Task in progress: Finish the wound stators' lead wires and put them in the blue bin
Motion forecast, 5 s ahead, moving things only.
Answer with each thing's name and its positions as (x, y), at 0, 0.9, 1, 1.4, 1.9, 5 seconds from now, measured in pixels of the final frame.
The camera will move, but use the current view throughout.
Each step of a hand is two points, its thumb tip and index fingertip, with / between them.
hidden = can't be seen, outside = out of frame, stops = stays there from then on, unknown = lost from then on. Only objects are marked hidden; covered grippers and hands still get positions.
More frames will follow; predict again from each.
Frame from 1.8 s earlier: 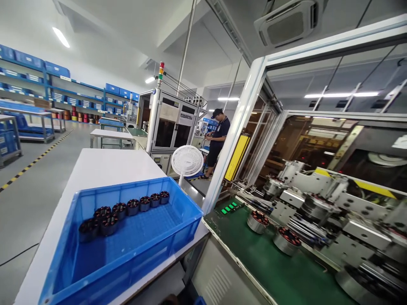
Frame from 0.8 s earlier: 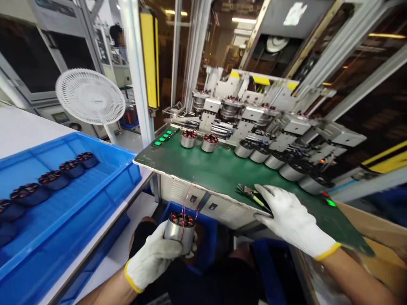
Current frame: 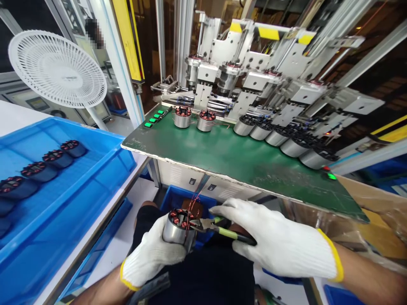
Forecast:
steel stator with copper windings: (179, 229) (178, 229) (178, 229) (175, 237) (175, 243) (22, 203)
green and black wire cutters: (219, 227) (213, 236) (216, 238) (218, 224) (217, 230) hidden
left hand: (181, 251)/(183, 230) (176, 252)/(182, 222) (174, 253)/(179, 217) (167, 259)/(174, 212) (166, 265)/(174, 217) (42, 195)/(29, 192)
right hand: (241, 240)/(215, 211) (231, 252)/(215, 235) (236, 256)/(218, 236) (248, 242)/(221, 209) (241, 246)/(219, 225) unknown

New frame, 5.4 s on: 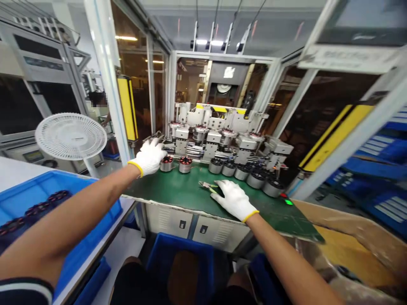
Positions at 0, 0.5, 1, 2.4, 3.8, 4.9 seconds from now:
green and black wire cutters: (210, 187) (228, 190) hidden (239, 197) stops
steel stator with copper windings: (166, 164) (169, 183) (180, 190) (188, 189) (187, 190) (184, 187)
left hand: (159, 164)/(161, 158) (173, 193)/(168, 186) (186, 199)/(181, 194) (198, 188)/(200, 188) (196, 187)/(198, 181) (186, 180)/(189, 178)
right hand: (214, 194)/(217, 184) (222, 192)/(223, 181) (218, 181)/(217, 183) (214, 187)/(213, 189) (220, 174)/(218, 177) (209, 182)/(207, 175)

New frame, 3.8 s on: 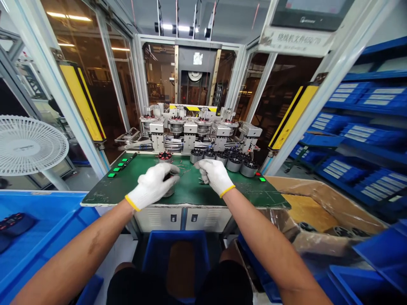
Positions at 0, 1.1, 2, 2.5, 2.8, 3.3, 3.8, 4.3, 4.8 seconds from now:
left hand: (174, 180)/(176, 175) (165, 175)/(168, 173) (169, 180)/(163, 178) (141, 174)/(140, 174) (136, 158)/(135, 153) (172, 199)/(178, 177) (170, 196)/(178, 178) (170, 198)/(177, 180) (176, 193)/(180, 181)
right hand: (198, 163)/(196, 167) (188, 173)/(186, 167) (186, 182)/(184, 180) (186, 183)/(185, 180) (186, 183)/(185, 180) (198, 185)/(195, 184) (183, 197)/(177, 186) (180, 177)/(175, 178) (185, 191)/(182, 193)

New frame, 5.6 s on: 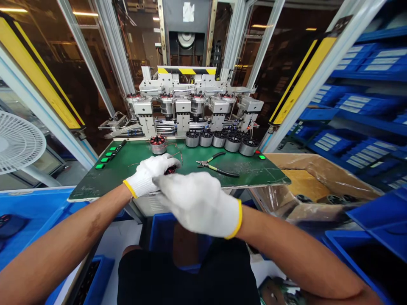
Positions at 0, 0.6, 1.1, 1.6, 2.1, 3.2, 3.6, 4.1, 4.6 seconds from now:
left hand: (175, 176)/(176, 167) (168, 190)/(178, 185) (157, 194)/(170, 188) (182, 151)/(186, 151) (171, 180)/(174, 173) (171, 178)/(175, 169) (174, 172)/(173, 172) (177, 178)/(174, 168) (174, 181)/(175, 159)
right hand: (167, 190)/(164, 178) (192, 175)/(189, 174) (187, 168)/(185, 167) (182, 188)/(180, 187) (179, 192)/(178, 189) (175, 192)/(170, 178) (180, 182)/(181, 189) (194, 171)/(191, 172) (168, 241)/(153, 226)

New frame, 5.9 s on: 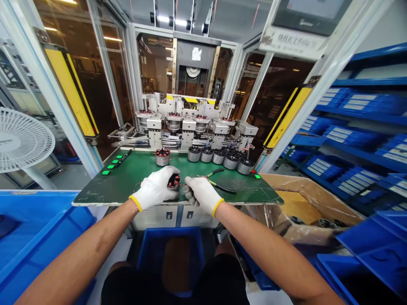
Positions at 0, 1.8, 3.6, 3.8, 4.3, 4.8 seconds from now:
steel stator with copper windings: (172, 184) (166, 183) (166, 174) (163, 185) (165, 183) (167, 181)
left hand: (174, 191)/(178, 173) (162, 191)/(178, 173) (173, 175)/(173, 171) (169, 170)/(172, 166) (172, 188)/(173, 173) (173, 187)/(175, 174)
right hand: (185, 179)/(183, 194) (207, 224)/(203, 231) (158, 188)/(158, 180) (177, 200)/(174, 187) (171, 204)/(174, 207) (187, 171)/(180, 171)

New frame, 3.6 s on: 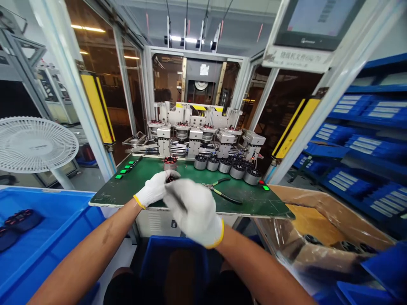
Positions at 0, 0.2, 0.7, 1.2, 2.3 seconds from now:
steel stator with copper windings: (172, 180) (168, 191) (170, 189) (172, 187) hidden
left hand: (177, 181)/(178, 178) (174, 177)/(177, 173) (176, 194)/(178, 180) (177, 194)/(180, 181) unknown
right hand: (163, 193)/(164, 185) (180, 207)/(179, 194) (175, 210)/(178, 213) (192, 178)/(185, 178) (193, 190)/(186, 187)

